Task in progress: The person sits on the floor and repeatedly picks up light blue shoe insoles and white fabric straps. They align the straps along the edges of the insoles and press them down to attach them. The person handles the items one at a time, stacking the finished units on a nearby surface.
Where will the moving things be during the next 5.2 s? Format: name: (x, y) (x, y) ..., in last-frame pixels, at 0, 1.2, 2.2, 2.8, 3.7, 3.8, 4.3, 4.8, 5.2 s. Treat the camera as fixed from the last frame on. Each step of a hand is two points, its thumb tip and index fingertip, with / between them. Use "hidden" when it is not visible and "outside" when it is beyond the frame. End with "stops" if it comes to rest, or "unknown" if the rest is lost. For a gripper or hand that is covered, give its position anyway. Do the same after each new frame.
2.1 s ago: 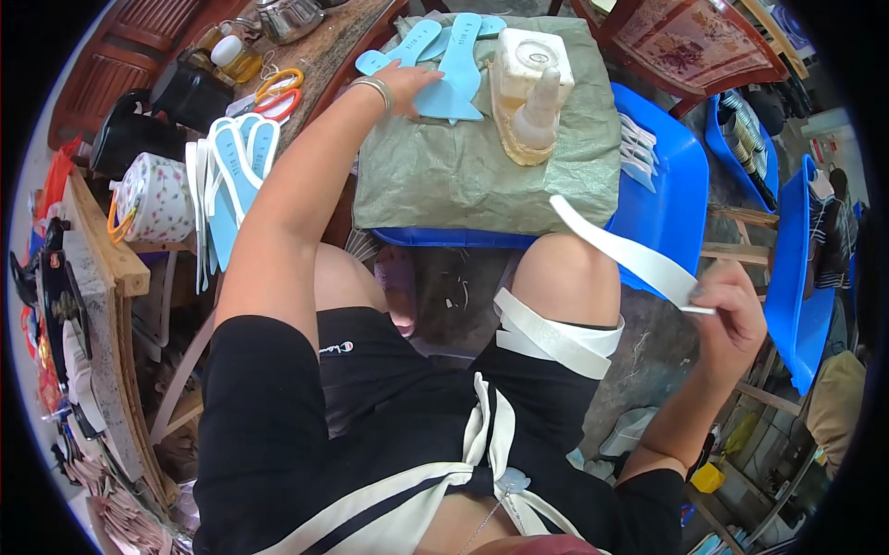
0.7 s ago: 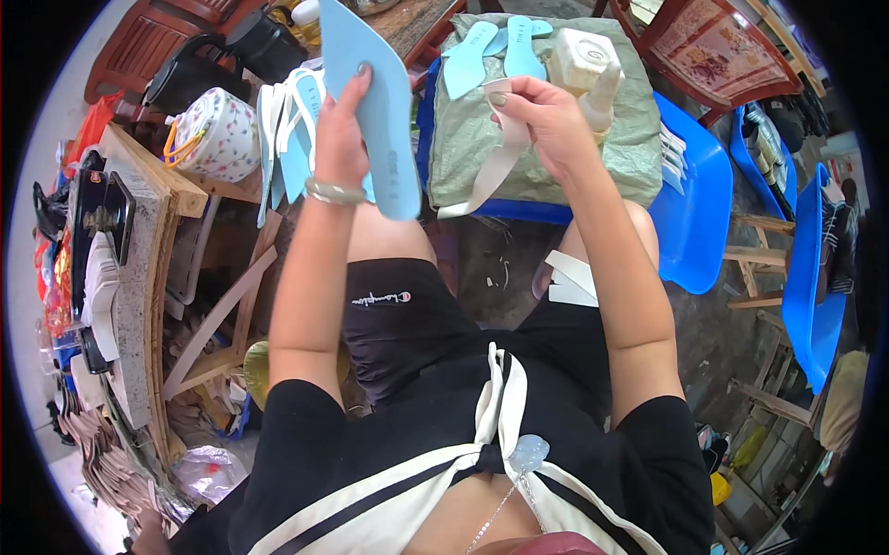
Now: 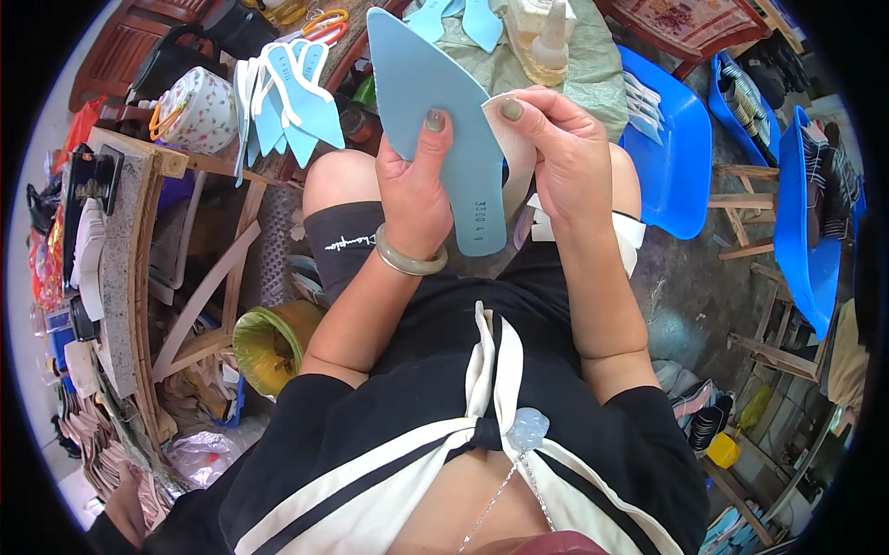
light blue insole: (442, 132) (376, 130) (358, 121) (357, 125) (378, 139) (373, 134) (327, 148) (296, 184) (419, 159)
white fabric strap: (520, 166) (472, 161) (471, 117) (456, 148) (445, 144) (474, 164) (468, 171) (449, 198) (532, 170)
left hand: (434, 115)/(446, 103) (328, 109)/(379, 50) (304, 98)/(325, 30) (293, 105)/(316, 34) (414, 128)/(457, 101) (411, 118)/(447, 101) (335, 128)/(389, 105) (291, 183)/(338, 127) (454, 256)/(452, 213)
right hand: (509, 103)/(503, 96) (474, 146)/(462, 133) (498, 112)/(487, 102) (469, 150)/(464, 135) (451, 152)/(445, 151) (473, 141)/(457, 133) (502, 187)/(490, 168) (472, 220)/(462, 189) (510, 180)/(517, 152)

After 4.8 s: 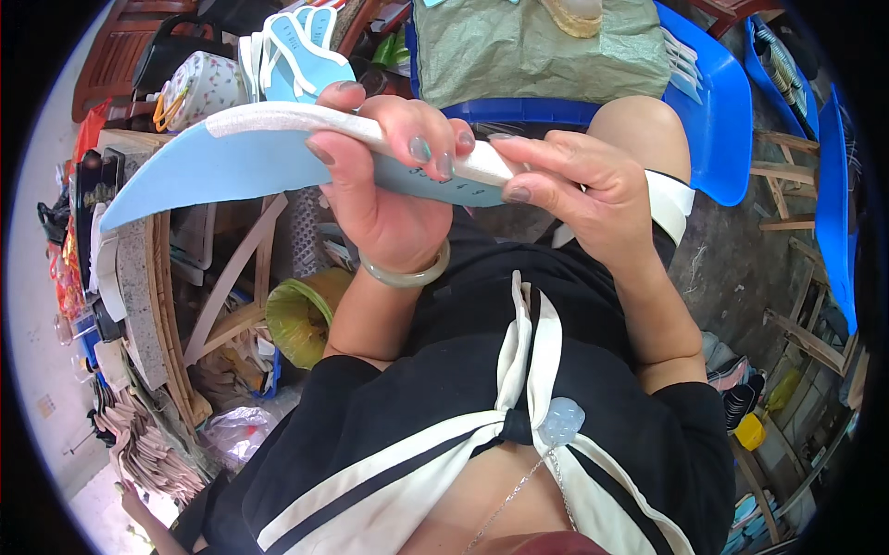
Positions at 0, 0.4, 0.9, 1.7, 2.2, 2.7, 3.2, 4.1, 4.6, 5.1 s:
light blue insole: (299, 160) (446, 118) (526, 115) (506, 117) (487, 118) (488, 144) (475, 127) (457, 125) (478, 115) (501, 118)
white fabric strap: (483, 162) (577, 128) (559, 80) (491, 19) (422, 22) (407, 32) (404, 10) outside (449, 37) (509, 44)
left hand: (292, 160)/(339, 89) (491, 225)/(487, 176) (518, 133)/(509, 103) (517, 58)/(518, 36) (441, 50)/(475, 30) (461, 67)/(473, 70) (519, 105)/(514, 70) (451, 89)/(474, 75) (476, 69)/(489, 66) (510, 65)/(513, 77)
right hand: (511, 187)/(497, 151) (553, 139)/(559, 107) (592, 57)/(560, 22) (559, 22)/(538, 6) (509, 107)/(505, 83) (521, 132)/(512, 119) (505, 130)/(500, 110) (542, 120)/(529, 121) (538, 130)/(515, 151) (530, 133)/(514, 146)

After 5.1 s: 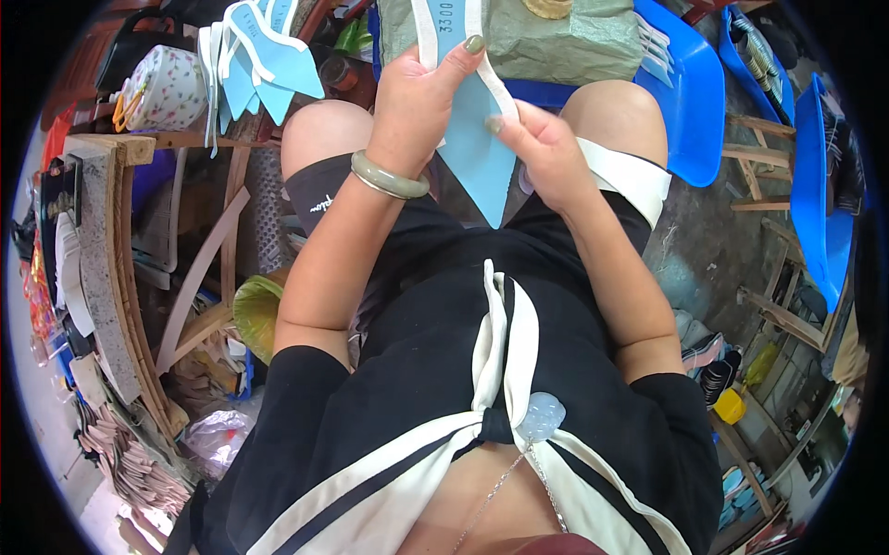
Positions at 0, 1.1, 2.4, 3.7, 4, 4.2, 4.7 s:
light blue insole: (465, 97) (416, 149) (483, 132) (450, 135) (333, 5) (255, 9) (242, 53)
white fabric strap: (475, 21) (509, 103) (523, 12) (455, 30) outside outside outside
left hand: (475, 41)/(478, 55) (514, 80)/(494, 109) (514, 71)/(487, 44) (471, 113)/(507, 133) (354, 37)/(323, 17) (267, 5)/outside (416, 41)/(416, 17)
right hand: (496, 112)/(479, 126) (510, 38)/(493, 34) (517, 58)/(523, 12) (517, 0)/outside outside outside (586, 104)/(586, 91)

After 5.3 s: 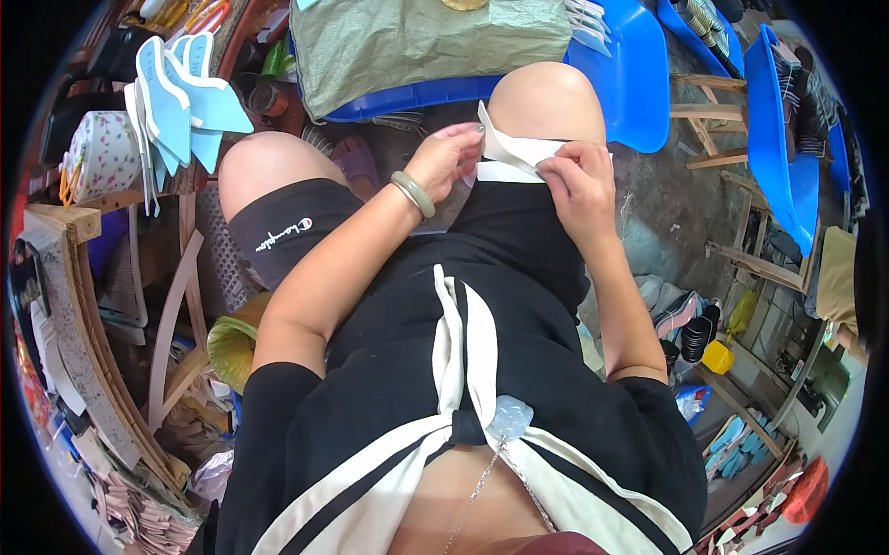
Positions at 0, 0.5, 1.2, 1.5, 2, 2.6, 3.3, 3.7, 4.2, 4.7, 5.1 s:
white fabric strap: (525, 150) (687, 191) (489, 51) (433, 57) (462, 46) (369, 122) (376, 102) (381, 107) (404, 131) (420, 98) (442, 94)
left hand: (481, 127)/(482, 129) (520, 155)/(536, 150) (424, 3)/outside (407, 28)/(417, 11) (343, 13)/outside (331, 50)/(364, 38) (378, 117)/(406, 111) (385, 117)/(392, 96) (386, 128)/(400, 109) (416, 144)/(436, 127) (355, 191)/(373, 198)
right hand: (548, 175)/(549, 167) (704, 170)/(707, 168) (502, 31)/outside (442, 15)/outside (425, 18)/(417, 17) (373, 128)/(383, 128) (391, 66)/(370, 61) (437, 79)/(411, 63) (442, 128)/(444, 119) (477, 2)/outside outside

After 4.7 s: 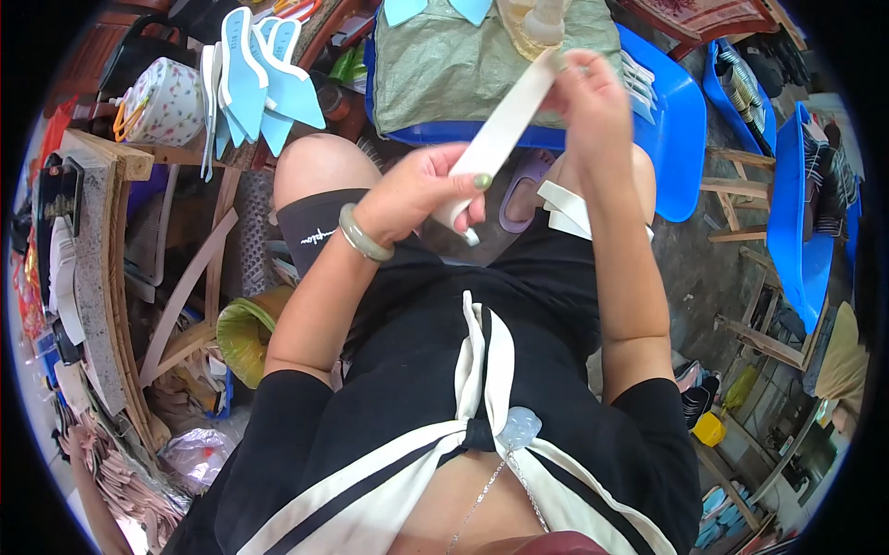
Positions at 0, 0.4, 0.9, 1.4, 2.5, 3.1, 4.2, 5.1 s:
light blue insole: (403, 10) (403, 10) (403, 10) outside outside outside (431, 209) (385, 161)
white fabric strap: (497, 139) (513, 139) (574, 121) (473, 80) (469, 85) (469, 88) (532, 230) (529, 163)
translucent plastic scrap: hidden hidden hidden hidden outside outside (495, 153) (454, 169)
left hand: (485, 178)/(501, 167) (416, 207)/(429, 218) (406, 141)/(406, 132) (415, 28)/(395, 15) outside (181, 39)/(205, 30) (438, 167)/(457, 142) (397, 112)/(412, 99)
right hand: (558, 63)/(557, 58) (640, 53)/(643, 41) (610, 52)/(599, 37) (449, 15)/(448, 16) (437, 13)/(432, 11) (431, 28)/(430, 32) (515, 122)/(493, 116) (475, 209)/(468, 198)

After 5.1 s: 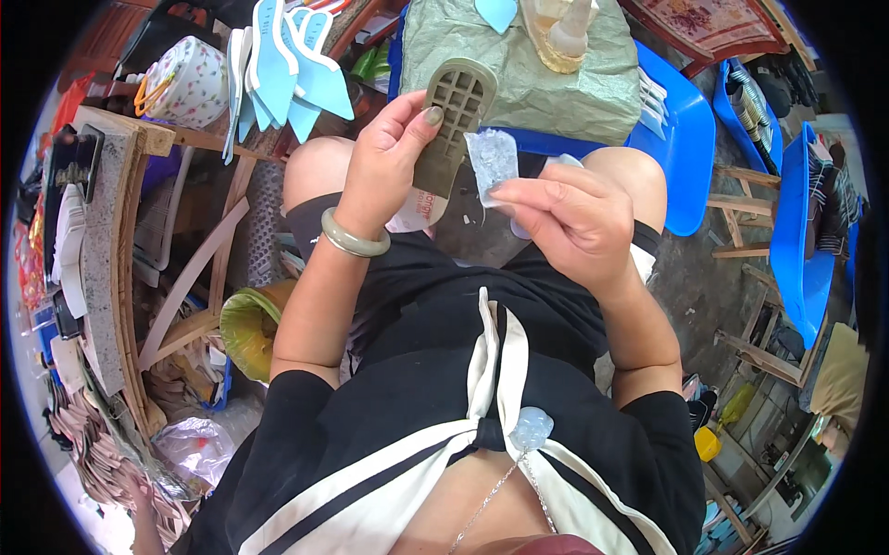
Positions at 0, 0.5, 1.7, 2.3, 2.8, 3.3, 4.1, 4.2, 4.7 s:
light blue insole: (442, 146) (390, 152) (539, 202) (617, 87) (415, 108) (471, 179) (390, 122) (413, 120) (482, 129)
white fabric strap: (563, 164) (510, 214) hidden (556, 184) (522, 194) (464, 106) (470, 130) (487, 141) (545, 152)
translucent plastic scrap: (492, 164) (481, 158) (394, 105) hidden hidden hidden hidden hidden hidden
left hand: (433, 108)/(446, 97) (369, 107)/(393, 98) (411, 95)/(424, 104) (387, 61)/(398, 62) (389, 63)/(424, 58) (468, 157)/(482, 151) (366, 96)/(390, 89) (393, 94)/(414, 89) (472, 107)/(487, 96)
right hand: (508, 204)/(506, 192) (509, 171)/(491, 157) (548, 176)/(544, 148) (631, 96)/(626, 86) (547, 122)/(539, 80) (469, 104)/(462, 100) (461, 93)/(454, 85) (484, 95)/(476, 87) (546, 117)/(540, 106)

